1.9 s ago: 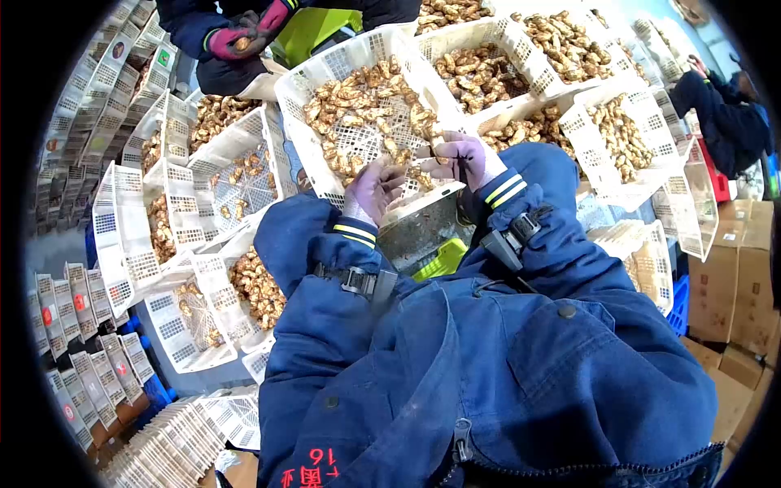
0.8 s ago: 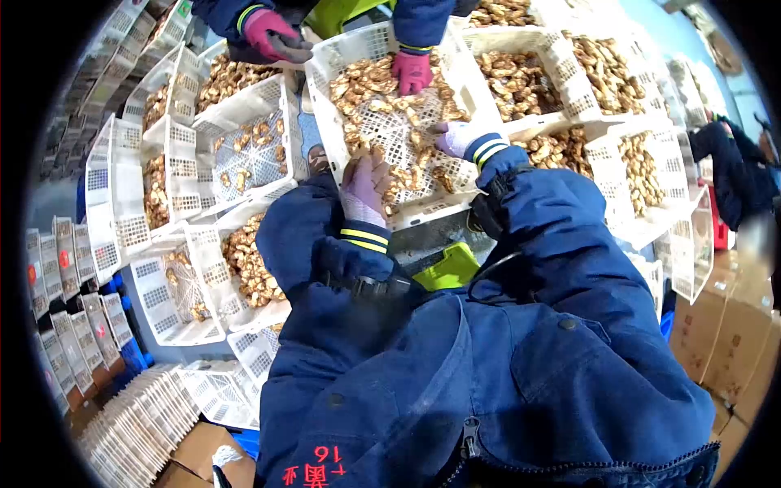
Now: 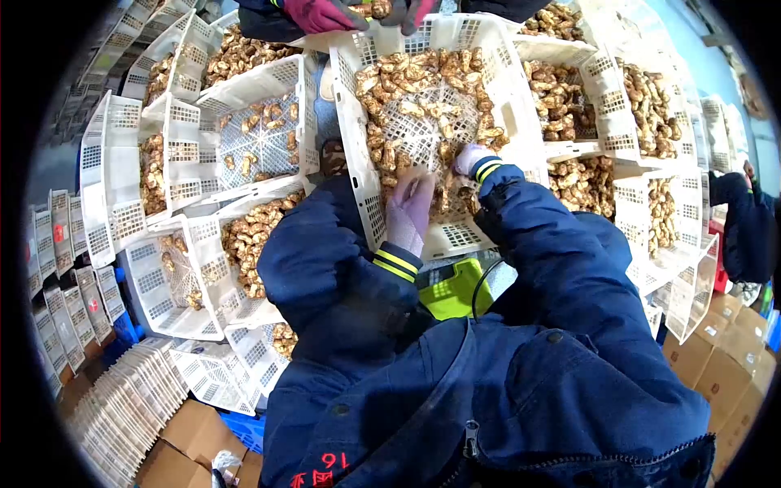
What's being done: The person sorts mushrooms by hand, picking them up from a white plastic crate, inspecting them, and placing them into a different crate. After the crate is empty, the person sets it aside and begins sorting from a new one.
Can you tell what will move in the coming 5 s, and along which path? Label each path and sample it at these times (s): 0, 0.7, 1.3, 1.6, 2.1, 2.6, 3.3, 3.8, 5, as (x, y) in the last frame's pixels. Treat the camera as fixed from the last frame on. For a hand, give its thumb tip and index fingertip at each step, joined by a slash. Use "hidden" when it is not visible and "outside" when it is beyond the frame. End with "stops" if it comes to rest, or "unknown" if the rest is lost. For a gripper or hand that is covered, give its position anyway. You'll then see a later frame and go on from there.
handful of brown and cream mushrooms: hidden (378, 173) (382, 168) (352, 157) (362, 166) (369, 167) (457, 245) (459, 274) (223, 210)
slender tan mushroom: hidden hidden hidden hidden (451, 161) (480, 178) (548, 224) (532, 284) (514, 251)
round-capped tan mushroom: hidden hidden hidden hidden hidden hidden (532, 173) (504, 232) hidden
left hand: (430, 182)/(426, 170) (406, 174)/(407, 166) (366, 164)/(381, 137) (364, 168)/(345, 131) (314, 158)/(356, 125) (321, 158)/(362, 128) (471, 220)/(476, 194) (470, 263)/(483, 252) (221, 203)/(230, 195)
right hand: (455, 167)/(461, 165) (443, 143)/(437, 132) (450, 106)/(433, 105) (429, 150)/(438, 140) (436, 154)/(426, 151) (410, 188)/(422, 182) (535, 194)/(520, 187) (513, 276)/(501, 260) (503, 218)/(498, 230)

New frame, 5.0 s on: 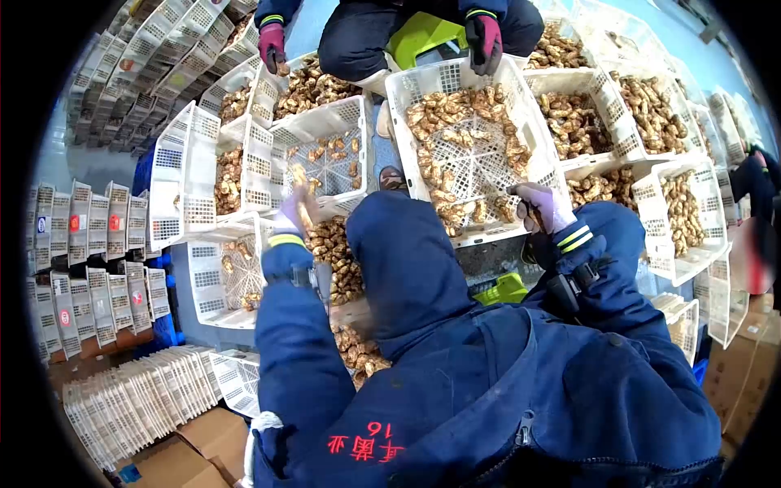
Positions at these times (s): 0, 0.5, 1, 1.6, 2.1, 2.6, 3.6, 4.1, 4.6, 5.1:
handful of brown and cream mushrooms: (301, 195) (361, 197) (508, 216) (501, 212) (489, 209) (375, 188) hidden hidden hidden hidden
slender tan mushroom: (535, 216) (545, 204) (532, 206) (518, 184) (373, 231) hidden hidden hidden hidden hidden
brown-capped mushroom: hidden hidden hidden hidden hidden hidden hidden (471, 166) (460, 167) (435, 162)
left hand: (301, 187)/(308, 186) (326, 156)/(371, 155) (472, 175)/(519, 172) (473, 180)/(505, 171) (459, 177)/(495, 170) (324, 180)/(361, 150) (477, 177)/(473, 170) (486, 172)/(481, 159) (478, 170)/(472, 162) (453, 158)/(447, 153)
right hand: (521, 189)/(520, 200) (538, 182)/(519, 169) (530, 170)/(511, 167) (521, 193)/(522, 176) (522, 169)/(520, 146) (549, 179)/(547, 169) (498, 188)/(495, 187) (514, 135)/(508, 128) (515, 159)/(512, 152) (512, 164)/(510, 159)

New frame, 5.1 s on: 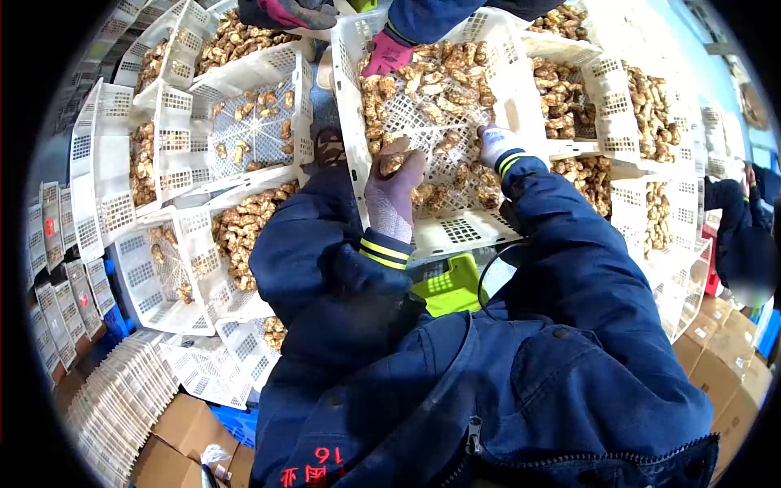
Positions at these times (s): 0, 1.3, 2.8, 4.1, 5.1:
brown-capped mushroom: (392, 161) (483, 245) (245, 136) hidden hidden
brown mushroom with pale stem: hidden (568, 213) (515, 195) (513, 231) (482, 223)
left hand: (419, 159)/(409, 146) (476, 247)/(497, 223) (236, 86)/(255, 69) (482, 242)/(498, 212) (468, 232)/(471, 228)
right hand: (486, 146)/(484, 137) (583, 213)/(558, 176) (515, 201)/(504, 168) (514, 261)/(503, 245) (508, 256)/(509, 229)

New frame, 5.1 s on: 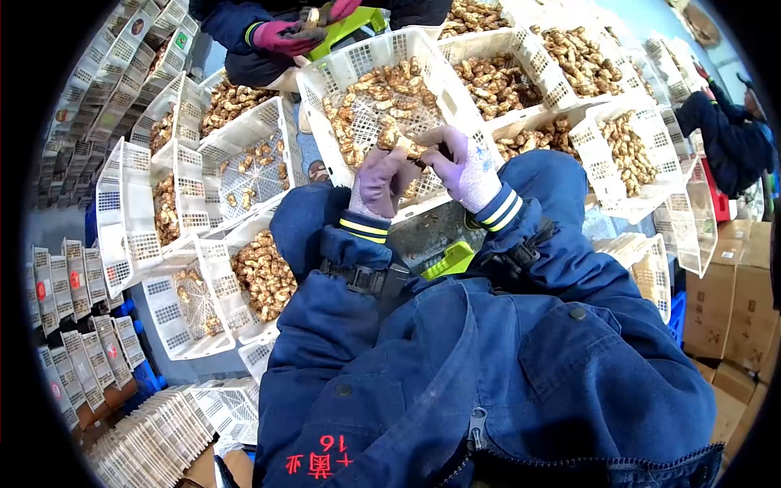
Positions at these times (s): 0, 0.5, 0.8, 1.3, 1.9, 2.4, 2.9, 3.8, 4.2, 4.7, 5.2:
brown mushroom with pale stem: (402, 143) (399, 154) (400, 154) (375, 164) hidden hidden hidden hidden hidden hidden hidden
handful of brown-capped mushrooms: hidden hidden hidden hidden hidden hidden hidden (319, 115) (334, 115) (322, 116) (380, 135)
mottled cream mushroom: hidden hidden hidden hidden hidden hidden hidden (370, 106) (370, 106) (382, 105) (403, 148)
left hand: (396, 155)/(401, 155) (388, 147)/(396, 148) (391, 146)/(398, 150) (363, 153)/(369, 153) (334, 127)/(350, 127) (315, 110)/(326, 105) (352, 114)/(342, 109) (335, 104)/(330, 99) (335, 110)/(332, 102) (330, 113)/(322, 99) (377, 134)/(386, 122)
right hand: (427, 156)/(423, 140) (421, 162)/(408, 146) (421, 162)/(408, 150) (425, 156)/(418, 142) (437, 160)/(429, 155) (428, 140)/(420, 128) (402, 119)/(405, 118) (396, 113)/(386, 99) (394, 118)/(392, 103) (395, 120)/(389, 112) (420, 155)/(398, 134)

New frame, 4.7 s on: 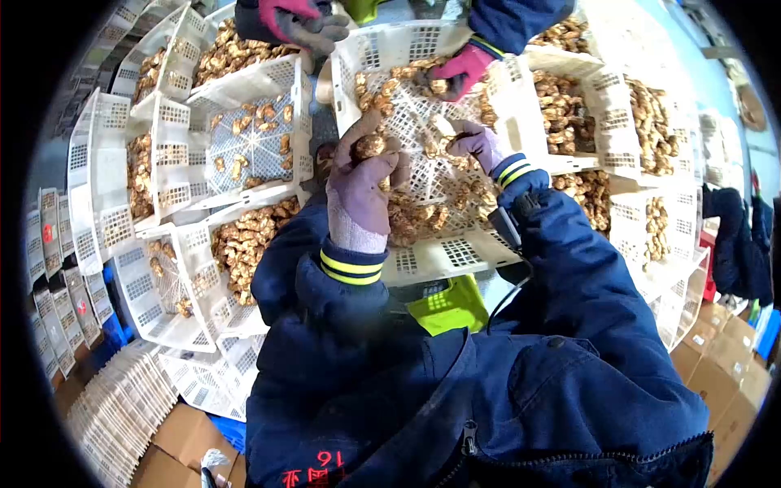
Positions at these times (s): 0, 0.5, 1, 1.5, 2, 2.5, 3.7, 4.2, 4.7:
handful of brown-capped mushrooms: (372, 154) (462, 238) (486, 334) (489, 336) (472, 349) hidden hidden hidden hidden
mottled cream mushroom: (444, 128) (511, 336) (532, 375) (566, 404) (556, 398) (532, 398) hidden hidden hidden
left hand: (387, 158)/(375, 120) (462, 243)/(475, 218) (494, 337)/(500, 285) (466, 339)/(515, 288) (420, 357)/(494, 291) (431, 394)/(423, 345) (218, 209)/(287, 163) (393, 177)/(409, 171) (464, 222)/(445, 192)
right hand: (451, 147)/(443, 128) (512, 308)/(489, 253) (532, 330)/(524, 290) (588, 330)/(573, 313) (571, 346)/(562, 283) (530, 341)/(526, 302) (522, 212)/(515, 194) (474, 188)/(475, 178) (464, 175)/(450, 168)

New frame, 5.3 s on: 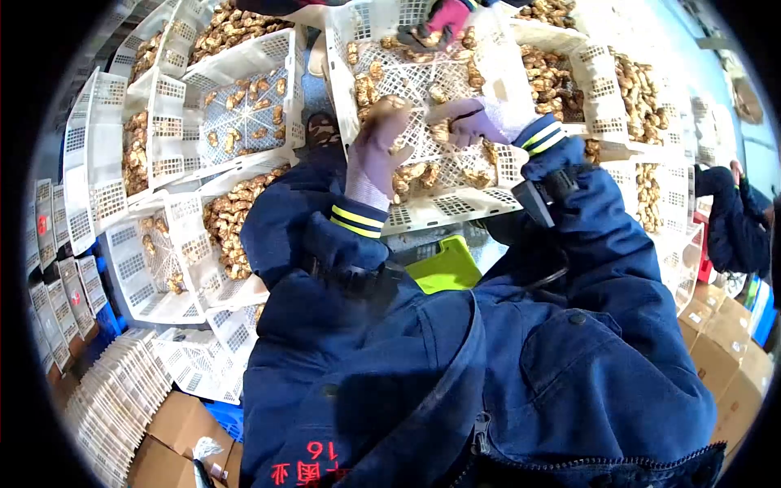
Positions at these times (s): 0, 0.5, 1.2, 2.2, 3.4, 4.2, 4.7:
handful of thick tan mushrooms: (388, 117) (378, 130) (383, 123) (383, 127) (455, 243) (395, 226) (430, 212)
stout tan mushroom: hidden hidden hidden (440, 118) (522, 264) (532, 249) (451, 247)
left hand: (411, 141)/(407, 113) (363, 113)/(385, 101) (365, 113)/(389, 97) (356, 103)/(393, 98) (438, 207)/(484, 207) (352, 213)/(421, 189) (433, 238)/(435, 200)
right hand: (458, 130)/(434, 122) (429, 172)/(422, 163) (403, 193)/(407, 186) (441, 151)/(439, 141) (536, 241)/(517, 220) (520, 244)/(520, 211) (450, 226)/(449, 193)

